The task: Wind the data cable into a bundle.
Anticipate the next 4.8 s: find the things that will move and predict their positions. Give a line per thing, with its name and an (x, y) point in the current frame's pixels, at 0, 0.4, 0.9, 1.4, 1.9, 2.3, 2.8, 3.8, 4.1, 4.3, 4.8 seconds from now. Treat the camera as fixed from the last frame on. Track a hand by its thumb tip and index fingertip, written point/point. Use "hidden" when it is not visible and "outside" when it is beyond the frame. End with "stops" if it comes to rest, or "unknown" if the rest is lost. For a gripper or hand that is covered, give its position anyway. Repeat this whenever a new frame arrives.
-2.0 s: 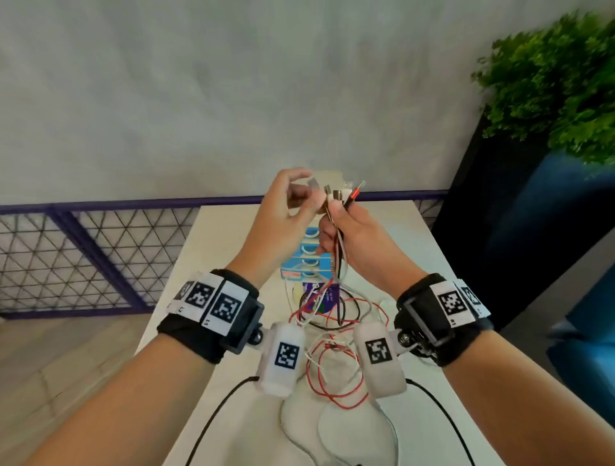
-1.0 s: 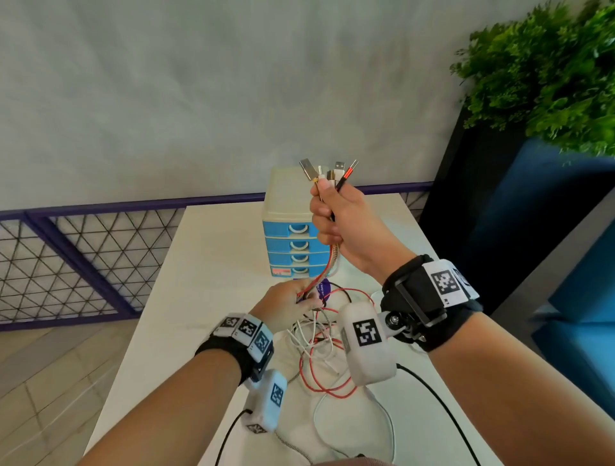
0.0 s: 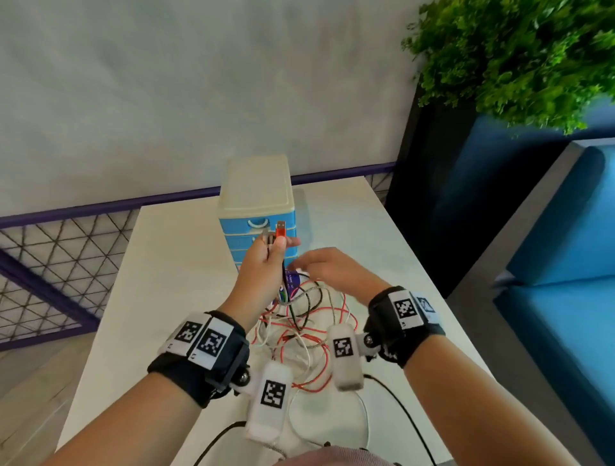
bunch of red, white and black data cables: (291, 312) (304, 297) (291, 299) (257, 255) (275, 277) (273, 293) (284, 296) (289, 301) (282, 309) (282, 305) (283, 314)
left hand: (280, 233)/(296, 238) (298, 223)/(311, 233) (282, 210)/(296, 227) (232, 177)/(256, 180) (265, 194)/(272, 175) (242, 168)/(260, 182) (244, 165)/(254, 185) (242, 175)/(266, 184) (264, 188)/(275, 185) (255, 175)/(258, 159) (301, 230)/(303, 250)
right hand: (304, 271)/(293, 271) (392, 347)/(393, 326) (347, 258)/(348, 251) (269, 235)/(270, 232) (256, 235)/(252, 247) (249, 238)/(252, 252) (251, 233)/(245, 236) (236, 220)/(235, 224) (258, 226)/(252, 234) (251, 213)/(247, 224) (271, 154)/(266, 182)

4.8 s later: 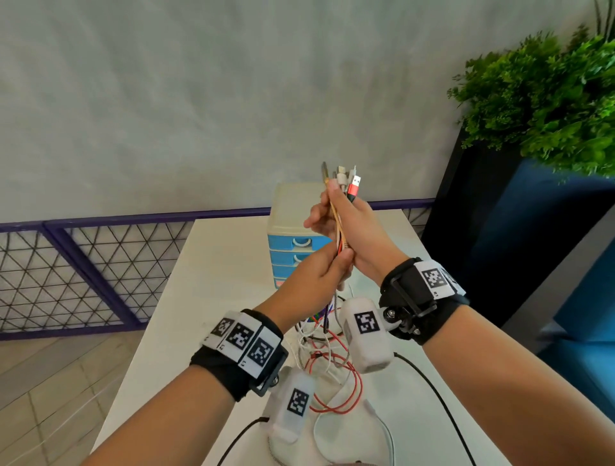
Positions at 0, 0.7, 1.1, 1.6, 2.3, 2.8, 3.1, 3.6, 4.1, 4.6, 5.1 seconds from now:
bunch of red, white and black data cables: (327, 322) (323, 275) (323, 278) (335, 285) (327, 278) (313, 255) (312, 261) (303, 269) (308, 265) (312, 267) (315, 267)
left hand: (349, 248)/(348, 267) (313, 271)/(306, 300) (312, 263)/(311, 290) (321, 260)/(310, 277) (331, 263)/(319, 278) (318, 269)/(307, 282) (309, 274)/(308, 277) (279, 259)/(278, 266) (266, 243)/(269, 253) (251, 225)/(269, 255) (267, 258)/(274, 250)
right hand: (330, 181)/(323, 204) (362, 195)/(356, 212) (340, 205)/(358, 227) (324, 219)/(301, 225) (309, 235)/(305, 268) (325, 227)/(306, 238) (321, 249)/(324, 272) (329, 224)/(335, 244) (343, 206)/(345, 225) (348, 205)/(350, 224) (341, 209)/(343, 229)

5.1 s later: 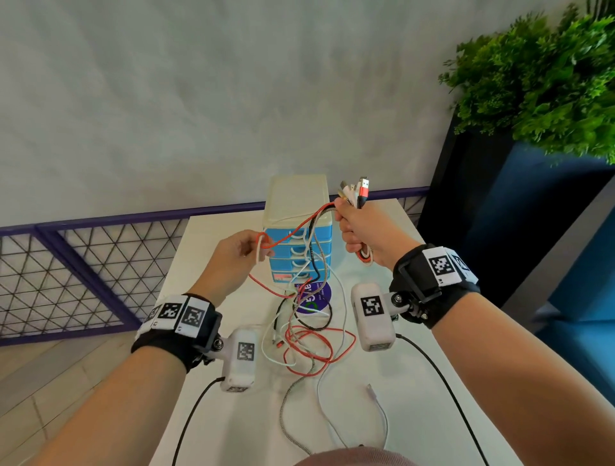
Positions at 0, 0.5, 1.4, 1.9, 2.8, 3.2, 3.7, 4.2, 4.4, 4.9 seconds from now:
bunch of red, white and black data cables: (311, 258) (311, 259) (313, 265) (318, 265) (314, 265) (314, 258) (320, 265) (306, 267) (315, 267) (336, 263)
left hand: (263, 251)/(270, 242) (255, 233)/(268, 228) (261, 253)/(264, 254) (252, 253)/(267, 270) (246, 287)/(241, 280) (242, 328)/(212, 273) (269, 251)/(260, 233) (276, 179)/(290, 176) (224, 176)/(244, 174) (262, 311)/(244, 324)
right hand: (335, 199)/(338, 219) (328, 212)/(330, 229) (348, 203)/(347, 219) (339, 210)/(339, 225) (344, 206)/(342, 223) (352, 197)/(348, 215) (329, 218)/(329, 235) (313, 251)/(322, 256) (332, 233)/(340, 242) (340, 222)/(353, 230)

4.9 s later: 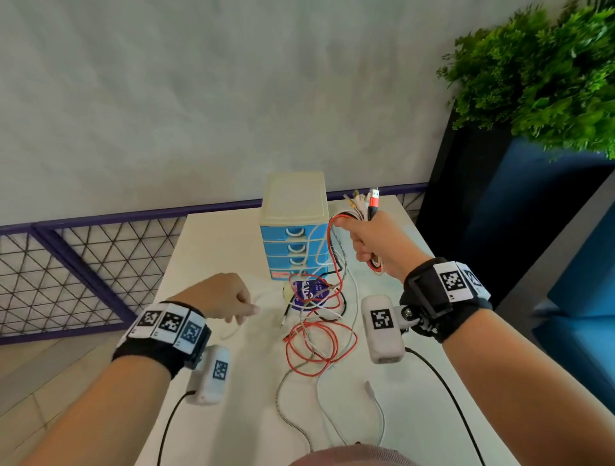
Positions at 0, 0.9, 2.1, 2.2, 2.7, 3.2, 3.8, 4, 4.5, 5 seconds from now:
bunch of red, white and black data cables: (332, 261) (294, 257) (303, 243) (304, 242) (320, 224) (339, 239) (339, 250) (341, 250) (345, 258) (342, 245)
left hand: (259, 310)/(241, 323) (316, 219)/(309, 263) (303, 228)/(293, 251) (301, 228)/(295, 251) (315, 236)/(307, 258) (323, 251)/(322, 235) (351, 262)/(340, 287) (346, 283)/(338, 306) (340, 287)/(328, 305) (297, 302)/(293, 304)
right hand: (336, 219)/(349, 228) (304, 239)/(317, 261) (308, 237)/(314, 255) (313, 233)/(317, 250) (336, 206)/(333, 222) (327, 180)/(321, 222) (336, 191)/(341, 209) (346, 180)/(343, 202) (361, 172)/(355, 193) (396, 144)/(388, 164)

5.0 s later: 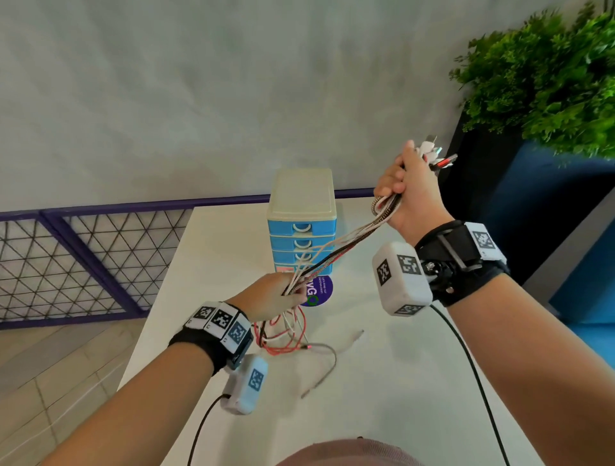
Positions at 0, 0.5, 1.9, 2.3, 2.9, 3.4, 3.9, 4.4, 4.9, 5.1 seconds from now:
bunch of red, white and black data cables: (351, 240) (359, 251) (362, 254) (355, 261) (342, 267) (342, 261) (346, 249) (344, 251) (351, 266) (355, 264)
left hand: (303, 296)/(299, 298) (308, 320)/(301, 264) (327, 237)/(315, 244) (331, 245)/(330, 247) (316, 242)/(300, 228) (309, 217)/(300, 241) (301, 224)/(300, 248) (355, 238)/(344, 252) (356, 242)/(348, 247) (362, 242)/(354, 257)
right hand: (409, 143)/(400, 162) (383, 155)/(377, 177) (345, 205)/(338, 222) (327, 219)/(310, 251) (308, 240)/(311, 250) (316, 237)/(307, 245) (329, 215)/(326, 229) (350, 196)/(315, 233) (325, 228)/(325, 238) (327, 226)/(326, 236)

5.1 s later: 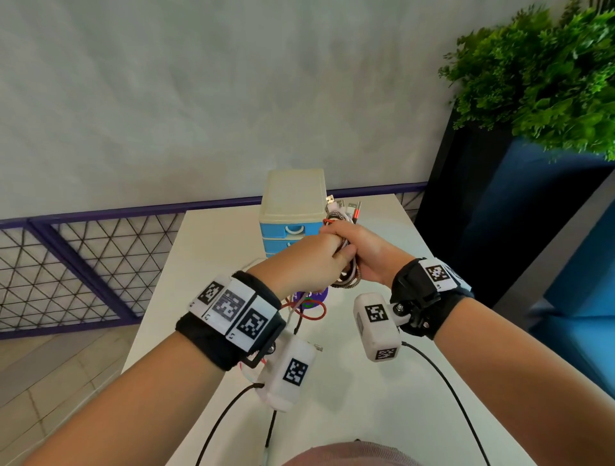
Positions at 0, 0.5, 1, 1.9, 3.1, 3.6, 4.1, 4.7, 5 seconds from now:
bunch of red, white and black data cables: (348, 267) (342, 256) (350, 240) (350, 232) (357, 240) (361, 231) (364, 220) (357, 222) (334, 227)
left hand: (354, 245)/(347, 260) (338, 316)/(342, 327) (296, 284)/(293, 275) (287, 272)/(259, 286) (281, 272)/(268, 286) (250, 283)/(253, 292) (259, 221)/(271, 232) (273, 269)/(278, 277) (339, 235)/(329, 219)
right hand: (318, 229)/(318, 239) (346, 201)/(347, 210) (353, 186)/(353, 204) (359, 181)/(360, 194) (364, 190)/(364, 203) (366, 178)/(365, 191) (379, 166)/(379, 179) (367, 166)/(370, 183) (337, 173)/(338, 190)

